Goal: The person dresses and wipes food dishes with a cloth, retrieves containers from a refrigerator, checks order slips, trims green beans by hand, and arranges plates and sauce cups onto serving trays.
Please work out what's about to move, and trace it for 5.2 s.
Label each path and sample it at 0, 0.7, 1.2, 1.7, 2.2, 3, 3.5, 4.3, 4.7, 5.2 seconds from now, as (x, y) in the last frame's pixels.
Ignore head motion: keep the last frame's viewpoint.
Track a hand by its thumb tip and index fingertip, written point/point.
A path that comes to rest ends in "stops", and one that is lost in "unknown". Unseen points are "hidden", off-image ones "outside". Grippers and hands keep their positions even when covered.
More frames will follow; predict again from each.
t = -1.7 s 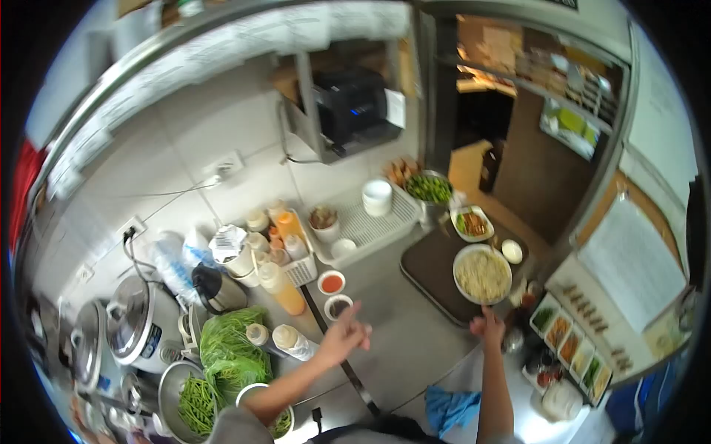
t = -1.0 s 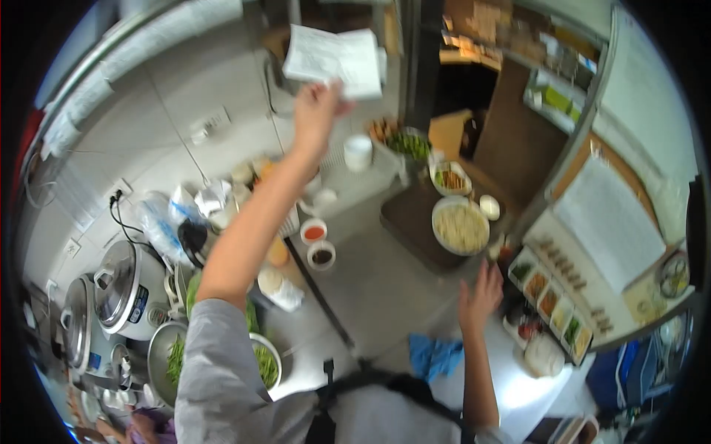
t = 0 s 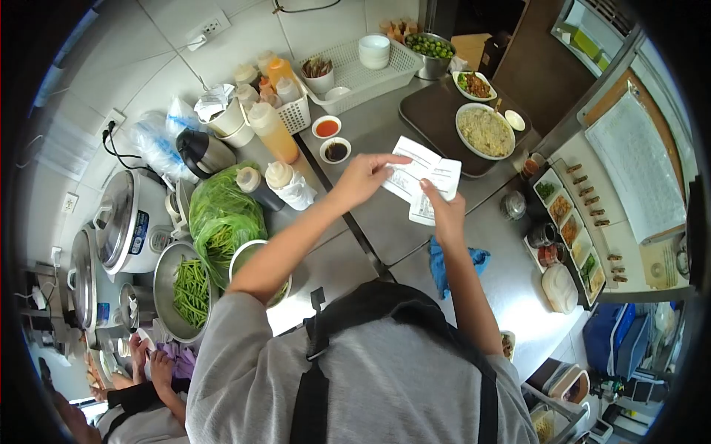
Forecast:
white paper order slip: (437, 191) (450, 248) (447, 242) (416, 216) (404, 210) (409, 206) (409, 206) (409, 206) (407, 208) (418, 47)
right hand: (425, 184)/(427, 177) (446, 240)/(443, 239) (454, 237)/(448, 235) (420, 218)/(425, 207) (418, 232)/(420, 226) (435, 237)/(432, 229) (408, 226)/(410, 224) (414, 218)/(413, 216) (443, 215)/(444, 213) (457, 220)/(460, 220)

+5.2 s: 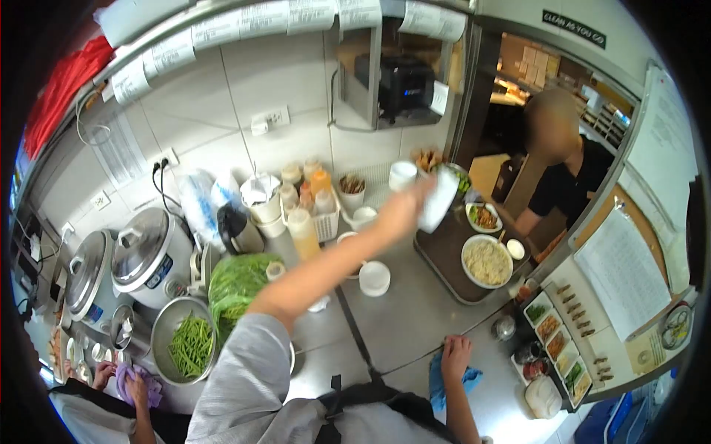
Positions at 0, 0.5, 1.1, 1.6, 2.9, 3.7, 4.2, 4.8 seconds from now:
white paper order slip: (438, 200) (397, 21) (375, 12) stops
stack of white sauce cups: (374, 277) (374, 277) (374, 277) (380, 279) (379, 274) (393, 189) (385, 205) (394, 204)
left hand: (415, 211)/(432, 187) (390, 21)/(384, 6) (374, 64)/(367, 23) (382, 299)/(387, 261) (339, 237)/(346, 242) (339, 228)/(352, 228) (349, 243)/(354, 236) (349, 255)/(352, 247)
right hand: (449, 340)/(452, 340) (450, 342)/(452, 341) (450, 341)/(453, 342) (451, 339)/(453, 339) (394, 313)/(410, 287) (383, 205)/(398, 195) (388, 218)/(392, 207) (451, 357)/(460, 350)

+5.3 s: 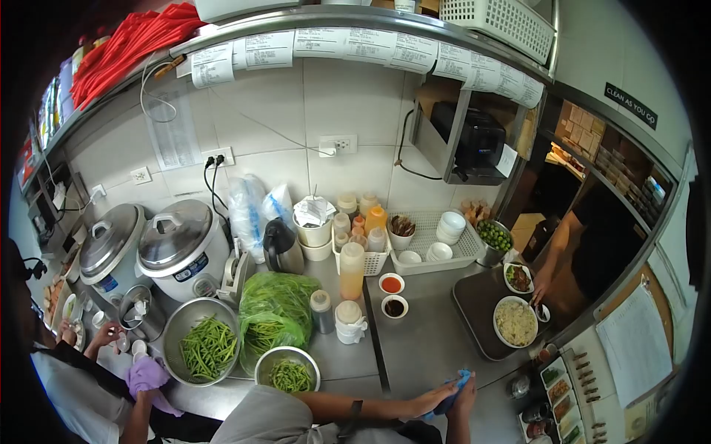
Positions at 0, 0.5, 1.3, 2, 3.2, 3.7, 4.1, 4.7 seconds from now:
blue wiping cloth: (450, 396) (462, 398) outside outside outside outside outside outside
left hand: (456, 388)/(459, 379) (465, 409)/(472, 399) outside outside (493, 441)/(492, 439) outside outside/(475, 441) outside
right hand: (471, 371)/(460, 370) (493, 390)/(489, 394) outside outside outside outside outside outside

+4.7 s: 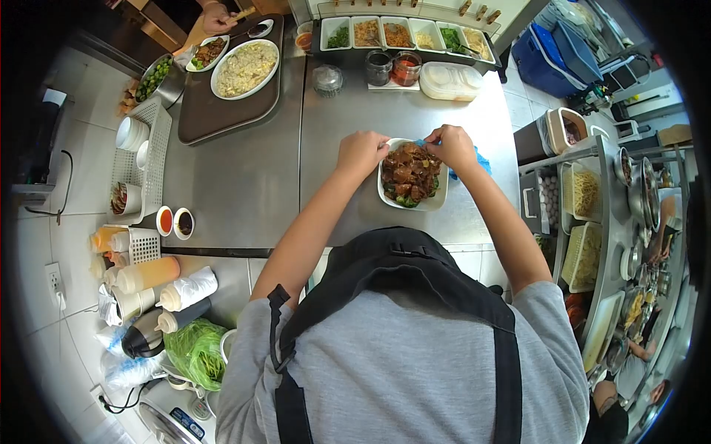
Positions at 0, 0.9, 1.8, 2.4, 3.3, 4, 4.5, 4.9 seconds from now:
blue wiping cloth: (469, 163) (469, 183) (445, 151) (455, 179) (417, 130) (403, 195) (444, 185) (450, 137)
white square dish of braised meat: (412, 174) (407, 179) (407, 182) (411, 185) (400, 170) (388, 146) (392, 147) (434, 178)
left hand: (387, 148)/(389, 142) (374, 181)/(368, 179) (387, 148)/(385, 146) (380, 162)/(380, 159) (393, 134)/(383, 129) (383, 178)/(386, 186) (357, 153)/(357, 149) (389, 176)/(397, 164)
right hand: (429, 146)/(431, 141) (478, 190)/(483, 180) (432, 152)/(437, 151) (454, 175)/(455, 168) (401, 126)/(389, 125) (421, 182)/(413, 169) (417, 197)/(423, 172) (473, 147)/(454, 122)

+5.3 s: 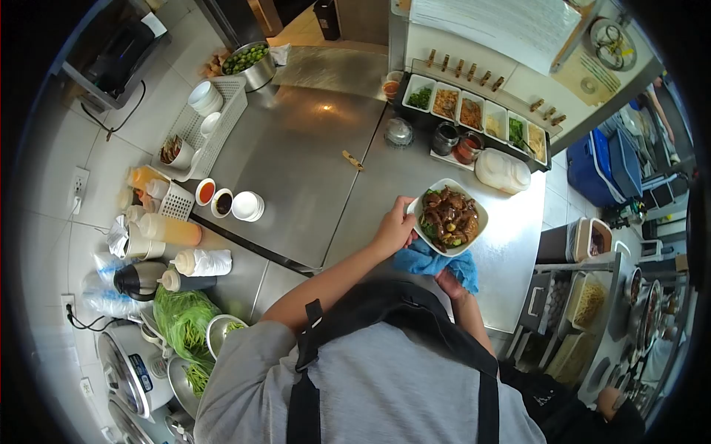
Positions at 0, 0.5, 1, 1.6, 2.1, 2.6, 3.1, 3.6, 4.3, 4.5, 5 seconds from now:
blue wiping cloth: (438, 264) (419, 256) (364, 237) (372, 236) (367, 232) stops
white square dish of braised meat: (449, 218) (440, 195) stops
wooden clothespin: (352, 160) (352, 160) (348, 153) (518, 96) hidden hidden hidden hidden hidden hidden hidden
wooden clothespin: hidden hidden hidden hidden hidden hidden (317, 348) (316, 353) (332, 359) (373, 309) (483, 187)
left hand: (414, 215)/(415, 204) (407, 229)/(412, 231) (366, 232)/(359, 224) (371, 236)/(362, 227) (360, 336)/(358, 341) (320, 365)/(307, 363) (307, 357)/(306, 343) (307, 366)/(307, 349) (310, 356)/(301, 347) (311, 353)/(302, 347) (307, 347)/(298, 345)
right hand: (456, 245)/(439, 238) (421, 241)/(416, 245) (346, 156)/(346, 145) (518, 94)/(527, 97) (514, 93)/(517, 78) (397, 259)/(387, 241) (336, 368)/(336, 359) (321, 356)/(321, 352) (351, 356)/(346, 355) (390, 313)/(389, 302) (485, 176)/(492, 178)

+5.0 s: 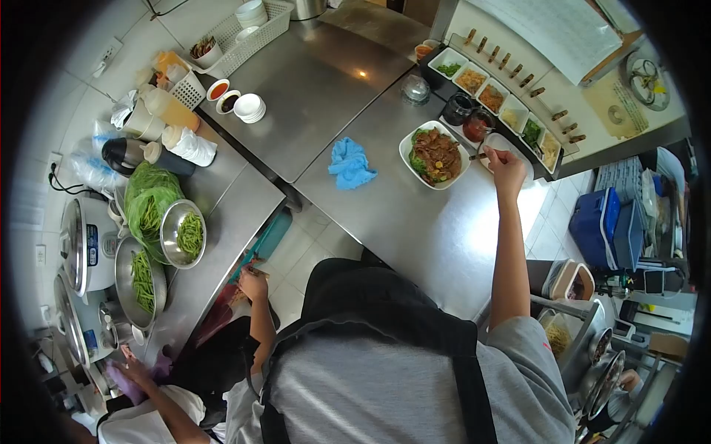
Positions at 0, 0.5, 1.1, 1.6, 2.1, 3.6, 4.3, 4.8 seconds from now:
blue wiping cloth: (351, 163) (351, 163) (305, 178) (331, 156) stops
green bean: hidden hidden hidden hidden (180, 232) (148, 227) hidden hidden
left hand: (255, 270)/(247, 265) (278, 256)/(273, 244) (293, 184)/(297, 186) (184, 224)/(182, 211) (195, 237)/(187, 218) (142, 224)/(144, 218) (146, 219)/(145, 216) (130, 224)/(125, 223)
right hand: (486, 148)/(492, 154) (395, 160)/(395, 145) (315, 157)/(307, 159) (303, 135)/(317, 129) (216, 178)/(215, 165) (153, 227)/(152, 223) (178, 245)/(177, 238) (145, 226)/(135, 211)

